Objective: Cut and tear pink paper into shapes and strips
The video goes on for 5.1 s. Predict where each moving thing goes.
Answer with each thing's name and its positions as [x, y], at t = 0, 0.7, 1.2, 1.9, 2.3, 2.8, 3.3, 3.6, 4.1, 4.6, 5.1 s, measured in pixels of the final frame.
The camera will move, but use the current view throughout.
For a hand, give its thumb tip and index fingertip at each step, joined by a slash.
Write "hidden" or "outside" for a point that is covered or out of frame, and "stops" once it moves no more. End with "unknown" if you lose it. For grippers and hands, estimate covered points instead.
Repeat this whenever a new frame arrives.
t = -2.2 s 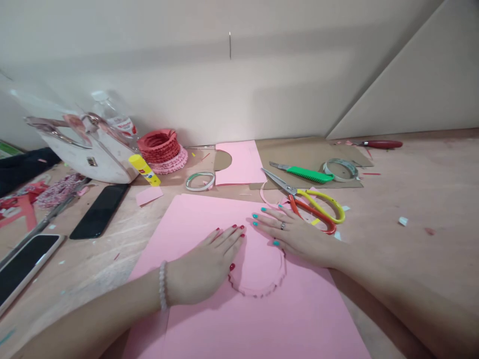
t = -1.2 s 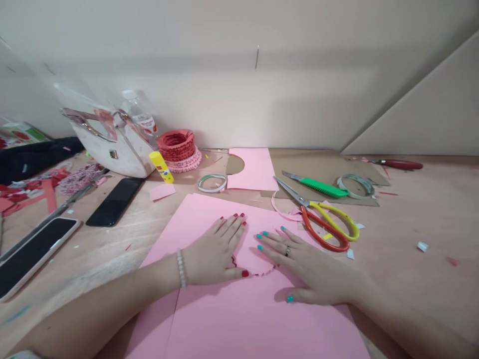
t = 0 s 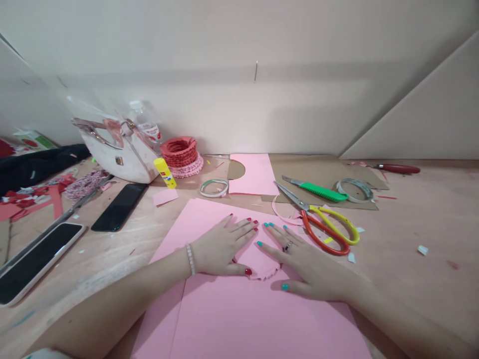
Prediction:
pleated pink paper ring: [262, 252] [257, 252] [256, 253] [256, 244] stops
left hand: [254, 277]/[259, 232] [244, 277]/[260, 233] [245, 283]/[260, 233] [245, 261]/[247, 211] [246, 258]/[248, 218] [246, 259]/[244, 216] [247, 260]/[245, 217] [247, 261]/[244, 217] [248, 286]/[267, 252] [250, 269]/[253, 225] [252, 272]/[251, 221]
right hand: [280, 288]/[260, 245] [276, 273]/[264, 233] [271, 278]/[258, 230] [271, 255]/[266, 221] [269, 256]/[267, 220] [270, 260]/[271, 220] [290, 304]/[262, 254] [290, 292]/[265, 250] [289, 289]/[265, 256] [283, 282]/[269, 235] [284, 282]/[263, 250]

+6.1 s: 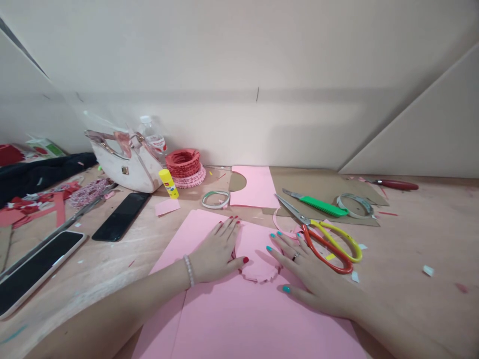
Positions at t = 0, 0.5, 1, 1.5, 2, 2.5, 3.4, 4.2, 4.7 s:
left hand: [248, 260]/[242, 225] [249, 262]/[243, 226] [249, 274]/[255, 240] unknown
right hand: [284, 285]/[268, 251] [284, 284]/[270, 245] [285, 285]/[266, 252] [283, 284]/[271, 244] [284, 272]/[271, 244] [286, 263]/[274, 248] [289, 288]/[264, 280] [290, 277]/[276, 271] [288, 271]/[276, 273]

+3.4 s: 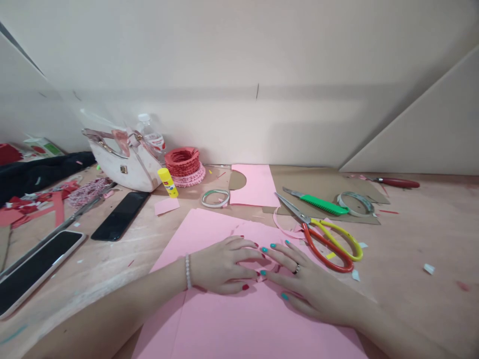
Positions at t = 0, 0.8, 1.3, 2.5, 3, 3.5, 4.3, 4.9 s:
pleated pink paper ring: [258, 255] [258, 255] [255, 252] [260, 257] [264, 255] [275, 250] [267, 266] [266, 288]
left hand: [251, 288]/[262, 279] [239, 253]/[253, 248] [229, 238]/[245, 226] [231, 242]/[250, 232] [228, 241]/[247, 231] [244, 251]/[234, 260] [250, 249]/[232, 253] [253, 253]/[232, 258]
right hand: [290, 287]/[264, 279] [290, 276]/[276, 270] [289, 270]/[277, 272] [281, 278]/[269, 241] [287, 273]/[277, 239] [298, 244]/[302, 261] [288, 256]/[303, 273] [286, 257]/[291, 273]

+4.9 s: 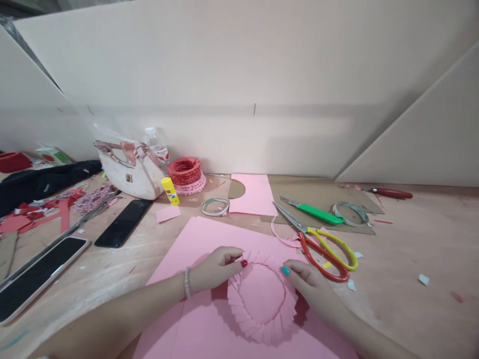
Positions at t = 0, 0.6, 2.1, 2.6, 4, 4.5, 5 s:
pleated pink paper ring: [262, 295] [261, 291] [272, 264] [273, 268] [273, 292] [268, 306] [268, 311]
left hand: [250, 260]/[230, 265] [253, 268]/[242, 271] [264, 286]/[261, 290] [261, 287]/[257, 287] [256, 279]/[243, 285] [253, 276]/[262, 261] [253, 277]/[263, 264]
right hand: [281, 265]/[287, 281] [282, 267]/[284, 280] [280, 278]/[278, 256] [278, 282]/[273, 261] [286, 257]/[285, 260] [281, 267]/[277, 269] [283, 268]/[278, 272]

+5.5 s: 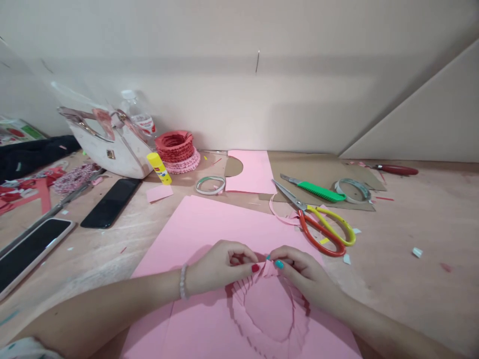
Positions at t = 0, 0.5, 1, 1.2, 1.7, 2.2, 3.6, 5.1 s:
pleated pink paper ring: [269, 307] [274, 311] [279, 315] [281, 324] [282, 328] [283, 331] [276, 339] [268, 336]
white tape roll: [210, 185] [210, 185] [210, 185] [210, 185] [210, 185] [210, 185] [210, 185] [231, 201]
left hand: [261, 268]/[258, 271] [262, 271]/[257, 277] [262, 278]/[258, 286] [258, 289]/[256, 295] [257, 291]/[258, 298] [257, 294]/[260, 298] [251, 299]/[255, 305] [225, 206]/[226, 208]
right hand: [273, 261]/[268, 262] [272, 261]/[268, 265] [272, 264]/[266, 270] [270, 271]/[262, 280] [270, 271]/[264, 282] [270, 274]/[264, 285] [272, 288]/[258, 297] [279, 264]/[267, 256]

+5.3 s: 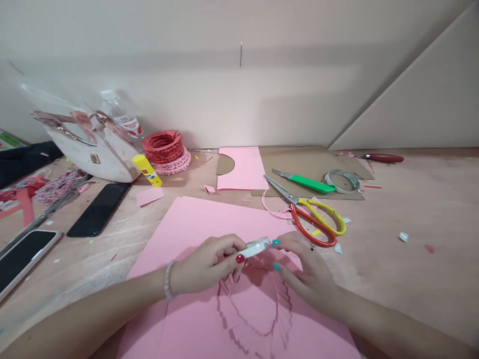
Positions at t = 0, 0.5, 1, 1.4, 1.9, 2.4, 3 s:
white tape roll: [254, 249] [256, 266] [256, 270] [258, 275] [255, 275] [255, 274] [249, 268]
left hand: [246, 258]/[247, 262] [244, 249]/[244, 264] [248, 247]/[248, 261] [251, 257]/[253, 271] [251, 258]/[252, 273] [249, 256]/[250, 271] [248, 265]/[261, 265]
right hand: [279, 258]/[273, 247] [275, 276]/[268, 271] [285, 277]/[267, 277] [289, 289]/[270, 279] [287, 286]/[266, 279] [289, 292]/[268, 282] [292, 288]/[275, 281]

